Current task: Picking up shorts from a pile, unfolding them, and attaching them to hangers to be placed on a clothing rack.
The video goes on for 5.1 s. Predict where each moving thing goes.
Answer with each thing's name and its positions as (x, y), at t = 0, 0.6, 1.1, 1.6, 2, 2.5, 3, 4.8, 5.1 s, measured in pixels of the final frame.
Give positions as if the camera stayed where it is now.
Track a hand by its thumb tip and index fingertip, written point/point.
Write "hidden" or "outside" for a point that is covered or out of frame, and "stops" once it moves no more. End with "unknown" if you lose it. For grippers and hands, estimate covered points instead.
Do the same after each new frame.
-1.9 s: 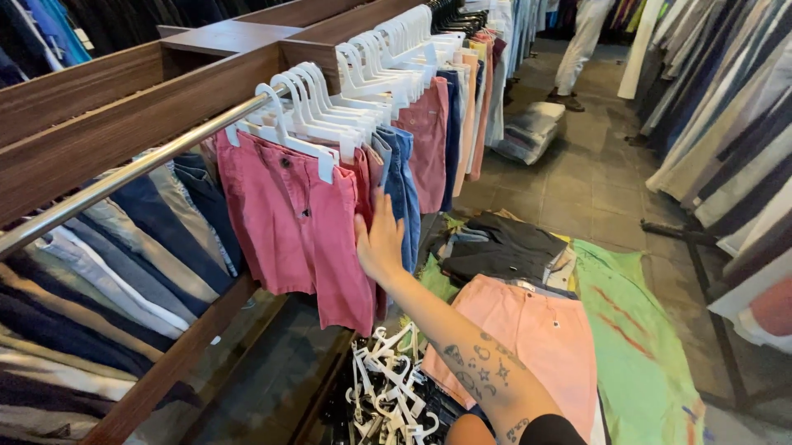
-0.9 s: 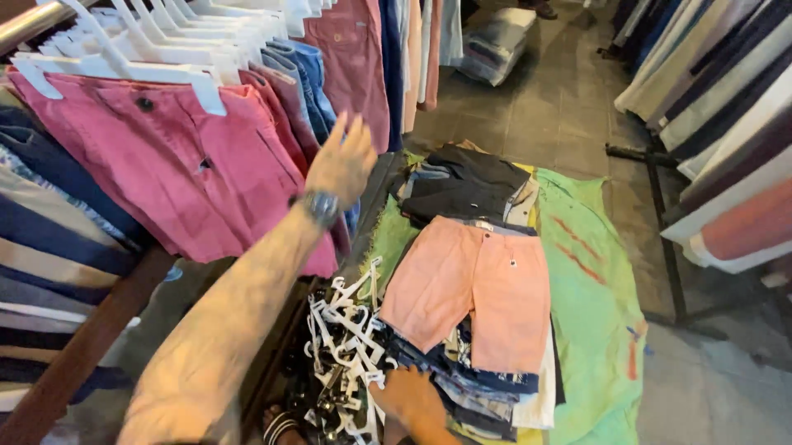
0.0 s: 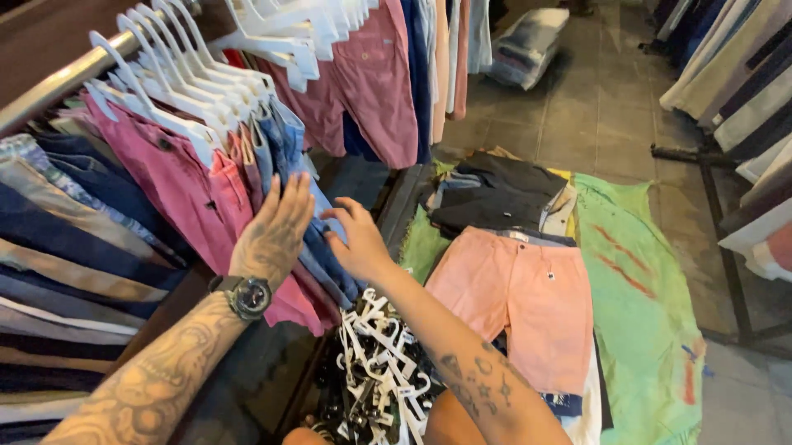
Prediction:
peach shorts: (517, 294) (517, 294) (517, 294) (517, 294) (509, 282) (491, 378) outside (256, 382) outside
bunch of pink and blue shorts on white hangers: (229, 198) (307, 258) stops
left hand: (301, 235)/(311, 198) (325, 307)/(320, 289) (303, 430)/(298, 435) (298, 438)/outside (302, 430)/(295, 436) (346, 442)/(318, 400) outside/(348, 441) outside/(26, 442) outside
right hand: (332, 237)/(326, 215) (400, 383)/(416, 379) (472, 415)/(469, 412) (472, 364)/(477, 375) (493, 297)/(493, 293) (604, 358)/(595, 359) outside (479, 314)/(498, 303) outside

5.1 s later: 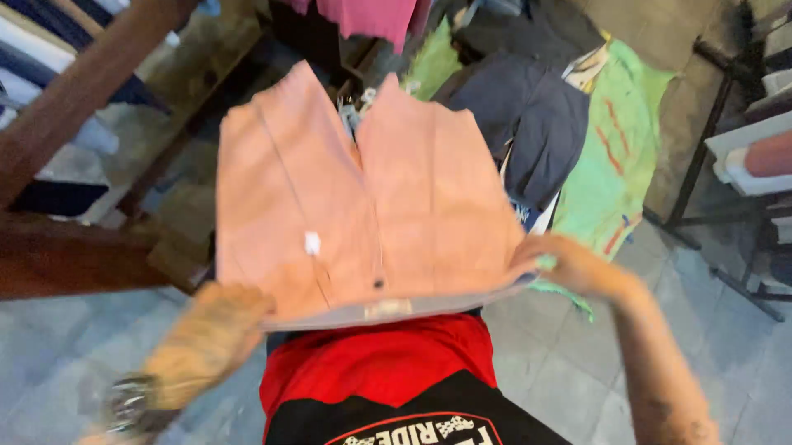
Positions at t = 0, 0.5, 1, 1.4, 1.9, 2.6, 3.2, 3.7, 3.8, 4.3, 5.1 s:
peach shorts: (369, 216) (377, 248) (378, 255) (378, 253) (378, 250) (378, 254) (375, 246) (375, 248) (374, 248) (376, 249) (374, 243)
left hand: (257, 334)/(264, 313) (379, 337)/(385, 291) (377, 347)/(379, 319) (378, 350)/(362, 335) (363, 340)/(359, 334) (369, 325)/(375, 297) (366, 258)/(364, 262) (371, 264)/(368, 277) (372, 267)/(366, 279) (373, 277)/(372, 292) (366, 273)/(359, 285)
right hand: (533, 269)/(513, 268) (419, 324)/(412, 293) (407, 345)/(402, 313) (407, 347)/(402, 322) (407, 333)/(408, 319) (398, 324)/(408, 312) (377, 261)/(371, 253) (386, 299)/(382, 287) (383, 297)/(383, 289) (379, 292)/(383, 296) (384, 284)/(385, 283)

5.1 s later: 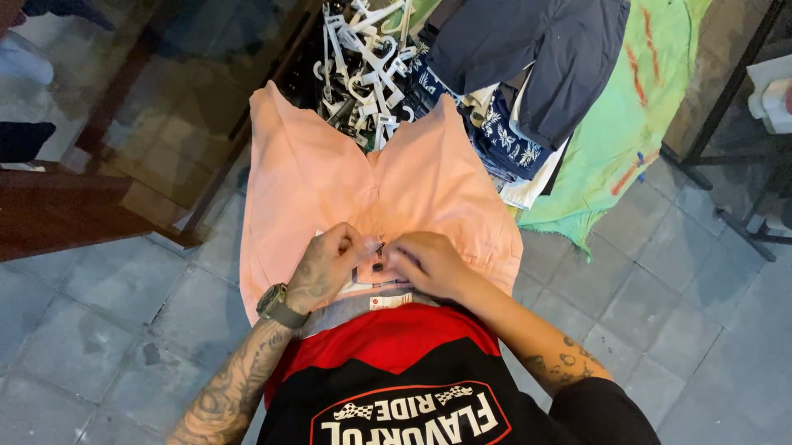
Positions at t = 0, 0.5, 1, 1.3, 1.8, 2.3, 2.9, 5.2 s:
left hand: (367, 241)/(359, 252) (370, 246)/(365, 252) (377, 260)/(373, 258) (293, 198)/(293, 200) (300, 202)/(280, 172) (259, 180)/(261, 161) (266, 225)/(274, 207) (319, 196)/(298, 172)
right hand: (388, 257)/(389, 255) (378, 242)/(378, 234) (376, 184)/(376, 180) (369, 199)/(370, 191) (318, 231)/(304, 222) (296, 231)/(307, 197) (307, 225)/(276, 200) (268, 192)/(279, 179)

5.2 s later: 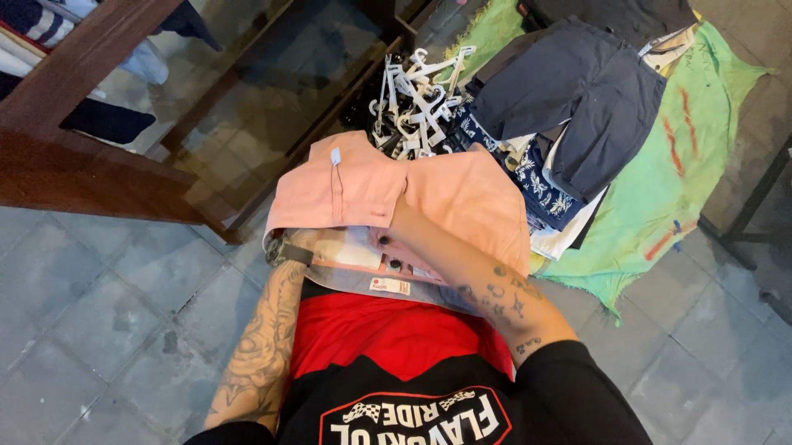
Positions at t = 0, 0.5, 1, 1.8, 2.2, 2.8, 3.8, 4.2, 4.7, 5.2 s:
left hand: (364, 201)/(350, 178) (383, 218)/(376, 205) (333, 184)/(330, 182) (339, 185)/(332, 185) (339, 204)/(333, 197) (336, 180)/(342, 185) (340, 193)/(337, 191) (314, 171)/(322, 175) (323, 153)/(327, 162) (321, 159)/(309, 152)
right hand: (320, 194)/(330, 185) (304, 159)/(314, 169) (352, 183)/(358, 180) (370, 194)/(356, 193) (363, 191)/(361, 177) (346, 196)/(355, 198) (350, 199)/(349, 206) (357, 181)/(357, 165) (365, 166)/(377, 166) (360, 159)/(360, 152)

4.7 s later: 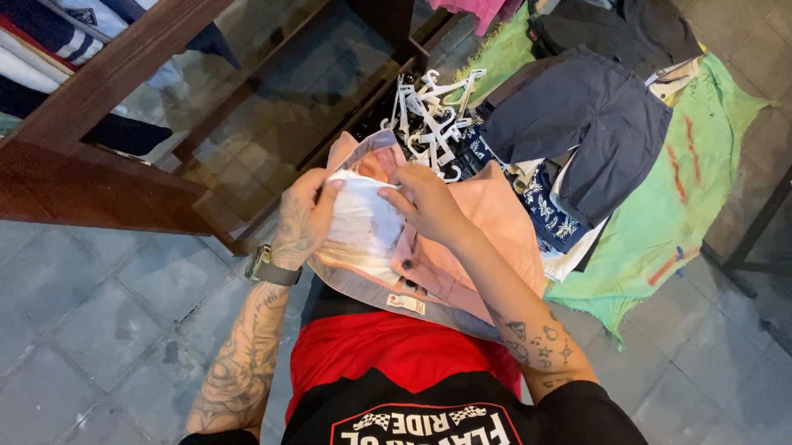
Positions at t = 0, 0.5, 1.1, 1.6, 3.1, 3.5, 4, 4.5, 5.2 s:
left hand: (341, 178)/(344, 186) (337, 181)/(324, 174) (314, 185)/(312, 190) (337, 177)/(322, 194) (336, 176)/(343, 158) (338, 185)/(346, 167) (326, 198)/(334, 170) (472, 286)/(461, 286) (502, 232)/(495, 209)
right hand: (381, 191)/(393, 192) (377, 184)/(377, 177) (336, 248)/(341, 214) (321, 245)/(326, 240) (377, 182)/(371, 166) (361, 220)/(322, 190) (399, 290)/(397, 232) (515, 209)/(516, 200) (530, 207)/(535, 201)

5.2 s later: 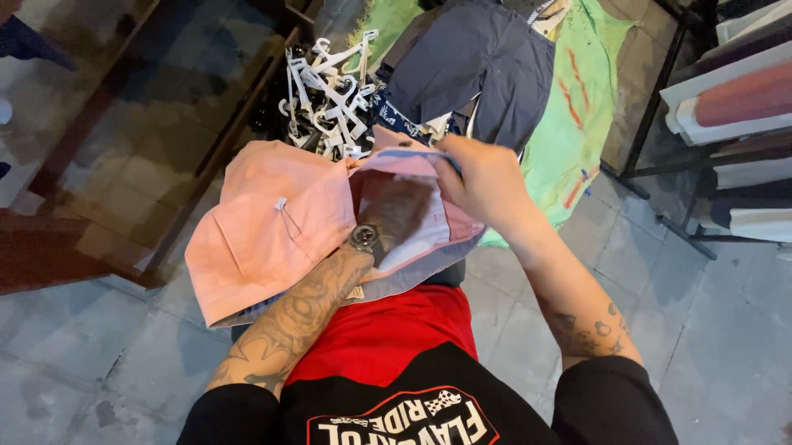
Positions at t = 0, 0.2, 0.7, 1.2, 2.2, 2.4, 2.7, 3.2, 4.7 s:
peach shorts: (340, 225) (352, 210) (351, 215) (348, 216) (343, 215) (343, 213) (344, 210) (345, 208) (342, 219)
left hand: (422, 192)/(412, 170) (442, 192)/(430, 167) (437, 182)/(437, 174) (413, 207)/(421, 211) (348, 271)/(335, 258) (329, 244)/(329, 238) (354, 248)/(356, 247) (359, 262)/(361, 253) (344, 196)/(336, 193)
right hand: (437, 160)/(441, 154) (441, 115)/(450, 115) (450, 128)/(446, 119) (459, 195)/(457, 191) (367, 265)/(365, 259) (362, 270)/(360, 266) (360, 264)/(356, 261) (363, 256)/(360, 235) (356, 202)/(350, 198)

